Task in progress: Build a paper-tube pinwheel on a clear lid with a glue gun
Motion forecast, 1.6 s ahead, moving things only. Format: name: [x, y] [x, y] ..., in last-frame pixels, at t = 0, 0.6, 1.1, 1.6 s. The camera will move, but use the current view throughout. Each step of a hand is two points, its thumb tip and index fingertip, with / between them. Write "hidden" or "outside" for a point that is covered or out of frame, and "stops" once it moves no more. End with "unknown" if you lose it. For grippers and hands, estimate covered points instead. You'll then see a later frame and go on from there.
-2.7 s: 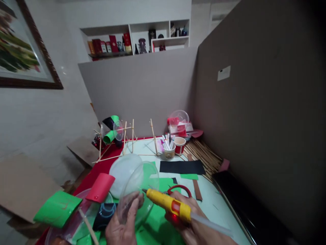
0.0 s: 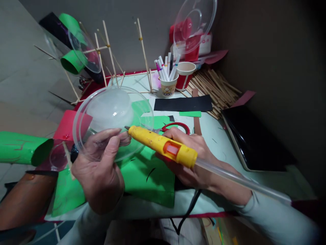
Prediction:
clear round plastic lid: [115, 126] [115, 126] [116, 129] [121, 138]
yellow hot glue gun: [163, 146] [164, 144] [170, 135] [162, 133]
left hand: [116, 135]/[121, 135] [119, 137]/[119, 133] [115, 140]/[119, 136] [110, 154]/[119, 137]
right hand: [167, 155]/[165, 151] [164, 155]/[163, 152] [161, 149]/[160, 158] [163, 144]/[154, 156]

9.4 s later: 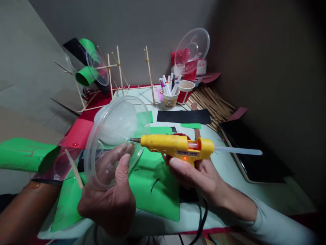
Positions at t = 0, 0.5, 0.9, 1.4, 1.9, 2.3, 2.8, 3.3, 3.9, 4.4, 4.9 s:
clear round plastic lid: [118, 141] [116, 140] [126, 143] [136, 151] [137, 148] [138, 146] [124, 139] [123, 116] hidden hidden hidden
yellow hot glue gun: [176, 149] [175, 153] [174, 142] [166, 144] [172, 146] [169, 144] [173, 141] [197, 128] hidden hidden hidden
left hand: [126, 152]/[130, 148] [127, 147]/[128, 146] [125, 152]/[128, 149] [129, 166]/[134, 150] unknown

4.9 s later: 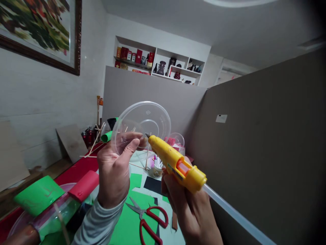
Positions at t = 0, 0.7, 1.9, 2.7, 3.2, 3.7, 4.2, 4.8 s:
clear round plastic lid: [142, 132] [134, 128] [135, 127] [137, 126] stops
yellow hot glue gun: [176, 163] [189, 187] hidden [191, 186] stops
right hand: [168, 176]/[162, 185] [173, 190]/[166, 175] unknown

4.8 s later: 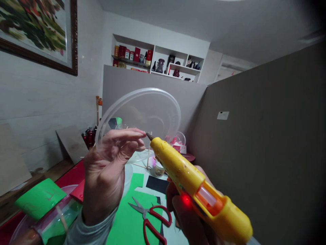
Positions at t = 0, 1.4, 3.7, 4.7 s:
yellow hot glue gun: [195, 186] [192, 185] [180, 168] [174, 158]
left hand: [139, 136]/[142, 136] [139, 138]/[137, 130] [135, 136]/[136, 129] [137, 136]/[141, 131]
right hand: [175, 188]/[171, 180] [175, 187]/[170, 181] [166, 178]/[160, 181] [168, 170]/[170, 193]

